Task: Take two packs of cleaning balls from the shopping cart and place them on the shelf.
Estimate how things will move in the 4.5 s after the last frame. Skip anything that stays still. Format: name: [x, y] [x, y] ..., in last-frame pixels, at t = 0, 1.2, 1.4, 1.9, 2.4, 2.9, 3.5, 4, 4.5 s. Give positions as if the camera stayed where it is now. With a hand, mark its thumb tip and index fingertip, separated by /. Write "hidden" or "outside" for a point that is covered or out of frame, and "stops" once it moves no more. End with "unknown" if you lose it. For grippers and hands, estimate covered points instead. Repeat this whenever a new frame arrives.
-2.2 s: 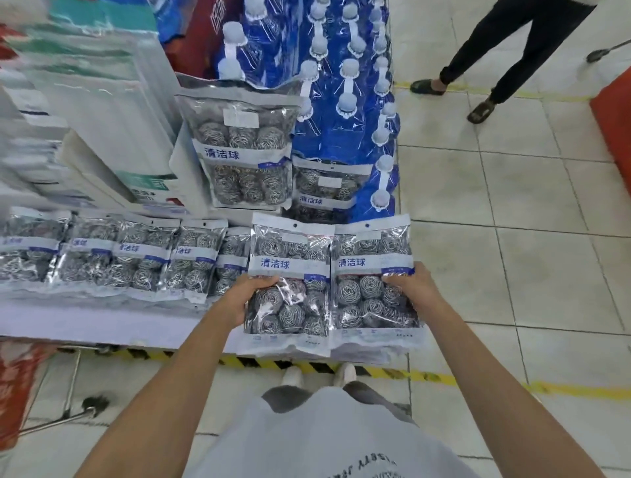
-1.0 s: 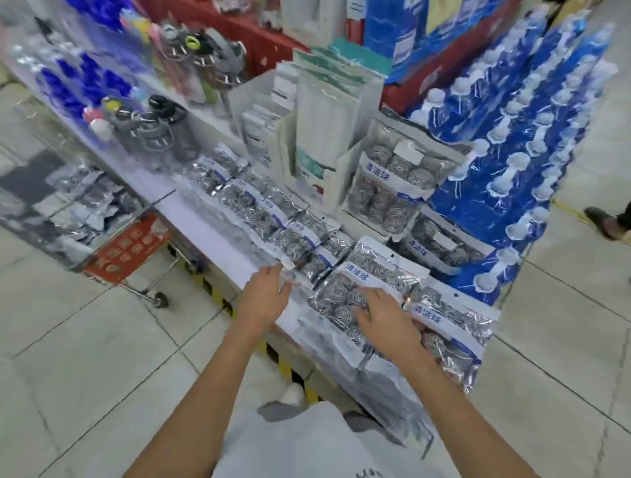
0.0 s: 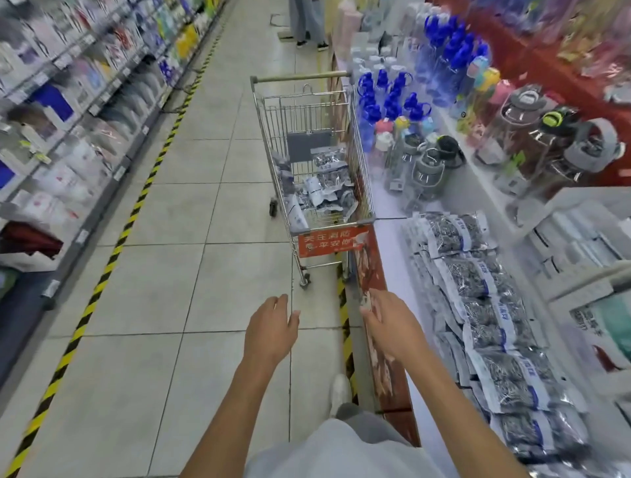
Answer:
large pack of steel cleaning balls: [285, 180] [285, 180] [285, 180] [285, 180] [281, 180] [281, 180] [284, 183] [290, 177] [286, 158]
large pack of steel cleaning balls: [331, 169] [331, 169] [331, 169] [331, 169] [323, 177] [322, 173] [320, 169] [324, 156] [324, 136]
left hand: [295, 309]/[285, 302] [296, 165]/[289, 168] [302, 169]/[294, 177] [291, 178]/[277, 176] [286, 177]/[279, 175] [290, 176]/[284, 178] [294, 176]/[286, 176] [295, 166]/[291, 165] [292, 139]/[291, 143]
right hand: [364, 306]/[372, 288] [331, 151]/[336, 153] [332, 153]/[339, 158] [332, 167]/[343, 171] [329, 175]/[338, 176] [327, 171]/[334, 172] [322, 167]/[325, 168] [327, 149]/[331, 158] [328, 126]/[333, 138]

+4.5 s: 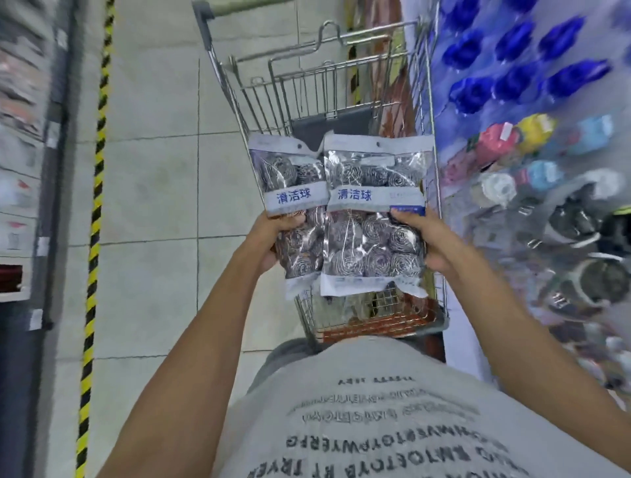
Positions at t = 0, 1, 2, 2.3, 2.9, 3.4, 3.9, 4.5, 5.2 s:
large pack of steel cleaning balls: [296, 212] [411, 438] outside outside outside outside outside outside outside
large pack of steel cleaning balls: [375, 215] outside outside outside outside outside outside outside hidden
left hand: [307, 225]/[304, 212] outside/[423, 440] outside outside outside outside outside outside outside
right hand: [387, 209]/[391, 203] outside outside outside outside outside outside outside outside

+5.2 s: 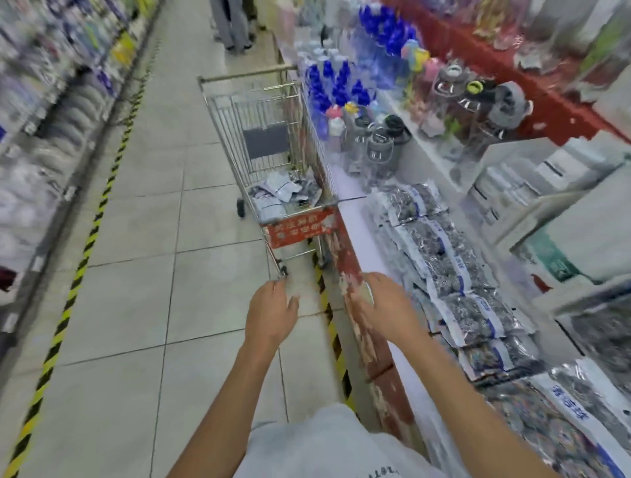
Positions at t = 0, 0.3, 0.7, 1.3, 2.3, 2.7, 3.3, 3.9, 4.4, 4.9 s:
small pack of steel cleaning balls: [268, 207] [268, 207] [268, 207] [268, 207] [269, 206] [265, 198] [262, 145] [304, 143] [378, 176] [417, 192]
small pack of steel cleaning balls: [310, 189] [310, 189] [310, 189] [310, 189] [307, 185] [307, 185] [304, 146] [356, 179] [422, 232] [444, 242]
left hand: [294, 294]/[282, 278] [272, 260]/[260, 251] [272, 195]/[263, 194] [264, 177]/[259, 183] [287, 210]/[262, 212] [272, 205]/[267, 205] [265, 156]/[268, 155] [305, 153]/[308, 158] [375, 187]/[378, 187] [417, 201]/[413, 203]
right hand: [357, 293]/[362, 274] [326, 250]/[333, 236] [319, 205]/[322, 201] [296, 161]/[300, 162] [302, 187]/[309, 184] [302, 186]/[311, 184] [302, 148]/[309, 146] [349, 171]/[368, 190] [417, 228]/[431, 244] [445, 238]/[461, 259]

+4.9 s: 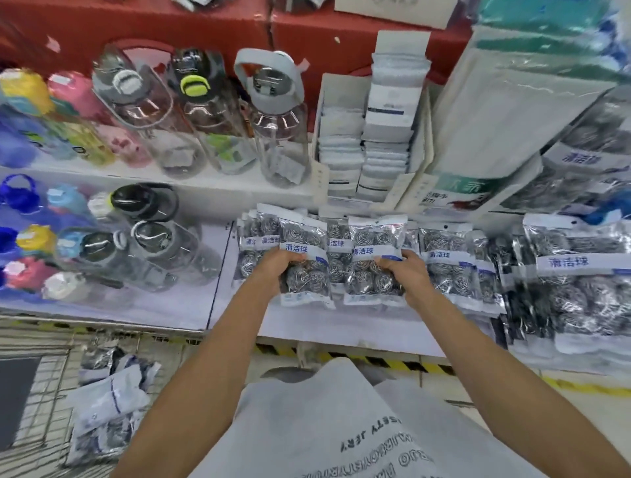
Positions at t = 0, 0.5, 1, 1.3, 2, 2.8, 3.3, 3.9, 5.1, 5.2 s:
small pack of steel cleaning balls: [304, 260] [301, 241] [299, 243] [296, 250] stops
small pack of steel cleaning balls: [375, 260] [370, 249] [366, 249] [363, 259] stops
small pack of steel cleaning balls: [108, 399] [108, 399] [108, 399] [108, 399] [108, 399] [108, 399] [108, 399] [108, 399] [95, 398] [99, 396]
small pack of steel cleaning balls: [102, 442] [102, 442] [102, 442] [102, 442] [102, 442] [102, 442] [102, 442] [116, 434] [151, 411] [151, 411]
left hand: [308, 262]/[301, 263] [302, 240]/[284, 227] [286, 247]/[269, 240] [242, 300]/[225, 295] outside outside [88, 452]/[97, 456] [114, 425]/[117, 436] [58, 440]/[79, 423] [53, 439]/[72, 429]
right hand: [374, 259]/[394, 250] [371, 245]/[393, 241] [371, 253]/[382, 237] [316, 289]/[313, 266] [151, 431]/[149, 397] [81, 407]/[92, 386] [75, 373]/[87, 350] [91, 366]/[99, 345] [99, 367]/[96, 349] [108, 367]/[101, 347]

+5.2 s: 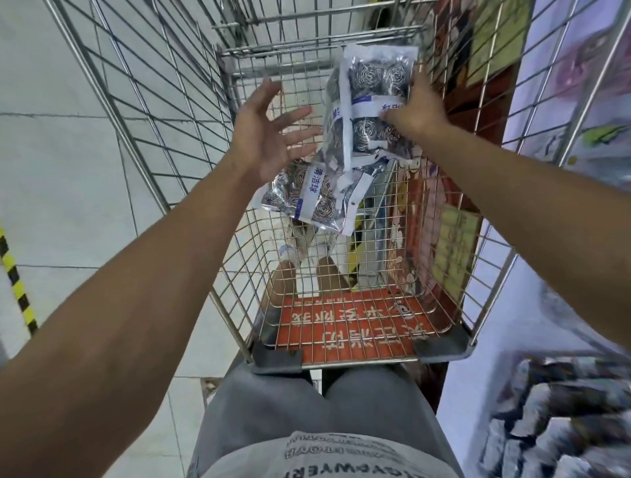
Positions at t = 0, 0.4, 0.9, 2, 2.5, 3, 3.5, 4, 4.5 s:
small pack of steel cleaning balls: [337, 126] [328, 135] [353, 122] [288, 144] [286, 177] [301, 360] outside outside outside
small pack of steel cleaning balls: [379, 103] [375, 115] [389, 89] [368, 126] [431, 66] [494, 468] outside outside outside
left hand: [278, 88]/[288, 97] [324, 132]/[313, 126] [313, 163]/[336, 101] [296, 148]/[302, 143] [288, 240]/[294, 217] outside/[267, 431] outside outside outside
right hand: [378, 115]/[409, 79] [381, 137]/[410, 84] [385, 121]/[397, 79] [380, 123]/[380, 90] [444, 123]/[496, 25] outside outside outside outside

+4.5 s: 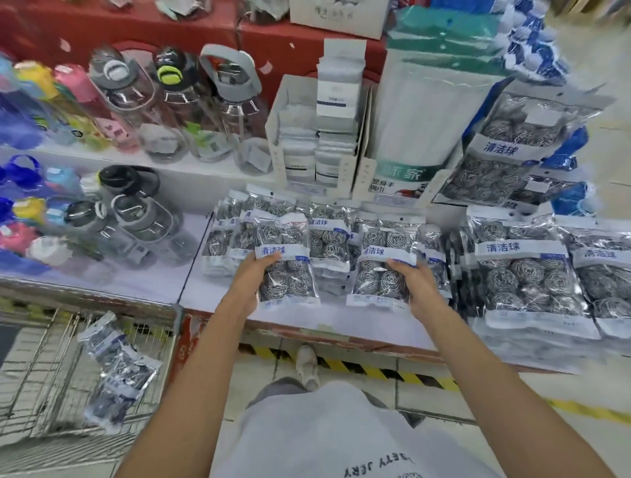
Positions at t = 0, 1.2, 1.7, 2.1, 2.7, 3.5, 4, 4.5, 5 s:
small pack of steel cleaning balls: [285, 260] [284, 226] [280, 233] stops
small pack of steel cleaning balls: [384, 264] [386, 241] stops
small pack of steel cleaning balls: [118, 392] [118, 392] [118, 392] [118, 392] [118, 392] [118, 392] [120, 385] [80, 385] outside
small pack of steel cleaning balls: [106, 343] [106, 343] [106, 343] [106, 343] [106, 343] [106, 343] [103, 346] [70, 335] [24, 328]
left hand: [283, 250]/[272, 254] [282, 216]/[265, 213] [240, 253]/[224, 245] [166, 386]/[148, 387] [55, 477]/outside [76, 406]/[71, 405] [115, 390]/[105, 387] [84, 386]/[79, 390] outside
right hand: [386, 261]/[401, 256] [383, 237]/[404, 234] [334, 249]/[338, 239] [236, 319]/[234, 294] [102, 384]/[115, 361] [77, 348]/[101, 342] [99, 347]/[118, 335] [69, 342]/[76, 322] [12, 332]/[25, 310]

